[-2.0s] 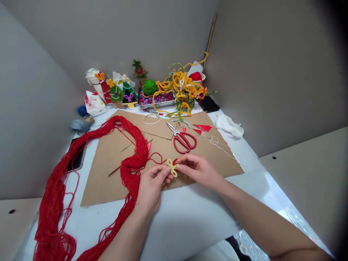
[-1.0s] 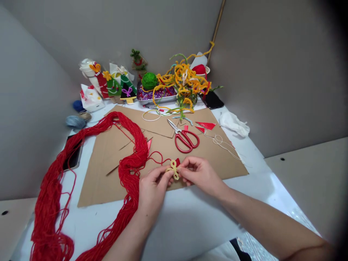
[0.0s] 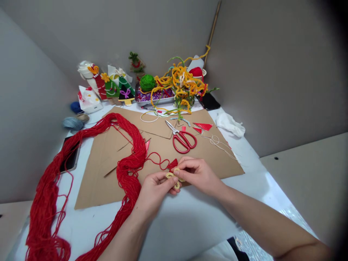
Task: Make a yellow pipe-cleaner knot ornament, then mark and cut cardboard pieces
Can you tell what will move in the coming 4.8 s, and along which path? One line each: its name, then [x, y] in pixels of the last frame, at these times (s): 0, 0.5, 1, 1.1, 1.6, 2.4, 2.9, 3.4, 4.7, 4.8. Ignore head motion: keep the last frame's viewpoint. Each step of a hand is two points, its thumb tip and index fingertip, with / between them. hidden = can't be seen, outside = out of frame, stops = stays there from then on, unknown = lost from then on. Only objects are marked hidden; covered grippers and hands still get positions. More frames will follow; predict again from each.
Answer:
yellow pipe-cleaner knot: [175, 178] [175, 177] [171, 173] [170, 170] [169, 165] [170, 169] [169, 169] [168, 167] [173, 170] [174, 173]
left hand: [179, 177]/[179, 186] [181, 180]/[182, 184] [178, 177]/[179, 181] [177, 175]/[179, 176] [172, 170]/[171, 169] [174, 173]/[171, 171] [174, 173]/[173, 171] [171, 170]/[171, 171] [174, 172]/[175, 176] [175, 173]/[175, 179]
right hand: [175, 171]/[174, 176] [177, 170]/[174, 172] [175, 170]/[171, 166] [175, 170]/[173, 168] [176, 167]/[180, 169] [177, 172]/[178, 175] [175, 171]/[181, 181] [174, 170]/[180, 181] [177, 165]/[181, 174] [176, 166]/[176, 169]

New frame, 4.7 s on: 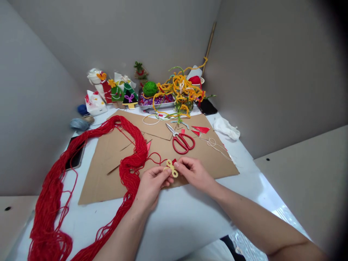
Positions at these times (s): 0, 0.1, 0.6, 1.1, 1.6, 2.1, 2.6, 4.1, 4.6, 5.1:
yellow pipe-cleaner knot: [172, 168] [173, 171] [175, 178] [174, 164] [181, 154] [174, 167] [172, 165] [161, 163] [163, 163] [165, 164]
small red tree-shaped piece: [174, 162] [174, 162] [174, 162] [174, 162] [173, 167] [170, 164] [170, 166] [160, 171] [165, 171] [165, 171]
left hand: [173, 169]/[173, 174] [174, 171]/[174, 176] [175, 178]/[175, 182] [169, 166]/[172, 170] [175, 170]/[173, 163] [176, 170]/[170, 167] [179, 172]/[175, 165] [163, 162]/[164, 164] [164, 164]/[164, 163] [167, 165]/[165, 162]
right hand: [176, 163]/[179, 172] [175, 164]/[174, 167] [174, 169]/[176, 175] [177, 162]/[179, 166] [184, 153]/[187, 158] [178, 166]/[179, 168] [176, 164]/[180, 164] unknown

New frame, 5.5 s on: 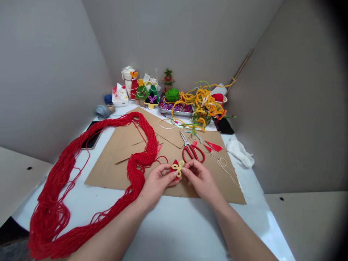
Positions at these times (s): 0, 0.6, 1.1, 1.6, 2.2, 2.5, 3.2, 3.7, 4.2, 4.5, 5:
yellow pipe-cleaner knot: [179, 168] [208, 175] stops
small red tree-shaped piece: [176, 165] [169, 167] [172, 172] [172, 174] [175, 175] [177, 183] stops
thin white tape roll: [166, 123] [166, 123] [166, 123] [166, 123] [166, 123] [166, 123] [166, 123] [162, 123] [187, 179] [176, 189] [163, 175]
left hand: [179, 172]/[176, 169] [171, 168]/[167, 167] [179, 174]/[170, 170] [178, 175]/[170, 172] [180, 176]/[174, 173] [179, 174]/[175, 175] [181, 182]/[181, 177] [178, 182]/[183, 177] [181, 190]/[184, 185] [173, 206]/[175, 207] [165, 188]/[165, 189]
right hand: [184, 167]/[187, 171] [184, 172]/[181, 171] [182, 171]/[181, 176] [181, 174]/[180, 174] [183, 174]/[184, 168] [185, 174]/[186, 166] [201, 157]/[197, 155] [167, 126]/[165, 128] [190, 192]/[190, 193] [191, 207]/[187, 199] [205, 186]/[203, 178]

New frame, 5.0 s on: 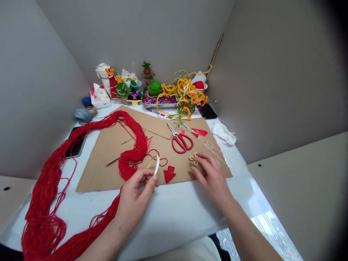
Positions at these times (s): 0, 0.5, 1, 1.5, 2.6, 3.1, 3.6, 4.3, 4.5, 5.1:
thin white tape roll: [154, 166] [170, 164] [186, 167] [186, 173] [166, 170] [168, 169] [167, 168] [165, 168] [166, 168] [168, 169]
left hand: [156, 177]/[157, 178] [174, 176]/[175, 174] [178, 173]/[178, 172] [175, 177]/[174, 171] [173, 186]/[178, 179] stops
right hand: [195, 168]/[192, 161] [182, 172]/[180, 167] [186, 182]/[180, 171] [186, 191]/[181, 184] [181, 179]/[177, 176] [181, 179]/[177, 174] [181, 178]/[176, 175] [179, 178]/[175, 172] [179, 178]/[176, 178] [180, 178]/[178, 179]

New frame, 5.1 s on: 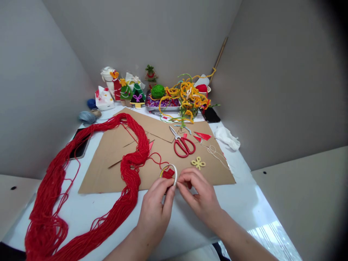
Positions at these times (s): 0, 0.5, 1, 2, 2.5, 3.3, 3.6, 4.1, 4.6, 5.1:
thin white tape roll: [169, 175] [174, 189] [157, 194] [153, 191] [155, 197] [150, 162] [157, 135] stops
red-handled scissors: [182, 144] [182, 144] [178, 143] [189, 203] [193, 205] [195, 190] [197, 184] [194, 180] [180, 146] [178, 142]
small white piece of tape: hidden hidden hidden hidden [161, 183] [163, 168] [168, 160] [166, 164] [160, 160] [166, 171]
left hand: [173, 189]/[178, 184] [173, 200]/[179, 198] [156, 187]/[160, 181] [152, 193]/[156, 180] [155, 194]/[160, 186] [149, 170]/[149, 162] [160, 143]/[162, 144] [167, 160]/[168, 163] [161, 158]/[161, 160] [166, 172]/[168, 172]
right hand: [181, 184]/[180, 185] [184, 188]/[184, 193] [182, 149]/[187, 152] [193, 213]/[188, 204] [196, 213]/[194, 208] [198, 195]/[196, 185] [199, 189]/[201, 183] [196, 184]/[196, 179] [184, 148]/[189, 146] [170, 167]/[169, 167]

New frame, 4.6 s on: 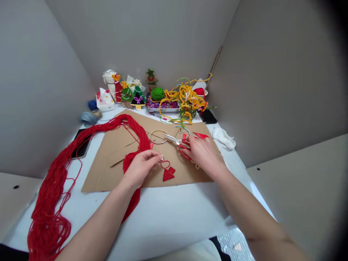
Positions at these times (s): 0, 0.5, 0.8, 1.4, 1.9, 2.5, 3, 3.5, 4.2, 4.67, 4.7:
small red tree-shaped piece: [169, 174] [169, 174] [169, 174] [171, 172] [167, 169] [170, 170] [171, 170] [173, 174] [175, 178] [171, 170] [171, 170]
small white piece of tape: [162, 157] [168, 168] [169, 170] [183, 167] [184, 167] [172, 165] [173, 165] [174, 166] [177, 172] [170, 164] [171, 164]
left hand: [163, 156]/[163, 158] [168, 169]/[170, 169] [169, 171]/[171, 171] [172, 171]/[171, 166] [174, 169]/[170, 168] [174, 169]/[171, 165] [175, 169]/[172, 165] [174, 167]/[173, 166] [175, 172]/[177, 174] [169, 165]/[170, 164] [169, 165]/[170, 165]
right hand: [184, 147]/[189, 145] [171, 164]/[170, 164] [172, 168]/[174, 169] [187, 166]/[187, 169] [188, 167]/[190, 171] [176, 166]/[177, 169] [176, 166]/[178, 168] [176, 166]/[178, 169] [179, 173]/[180, 169] [180, 166]/[180, 165] [179, 167]/[178, 166]

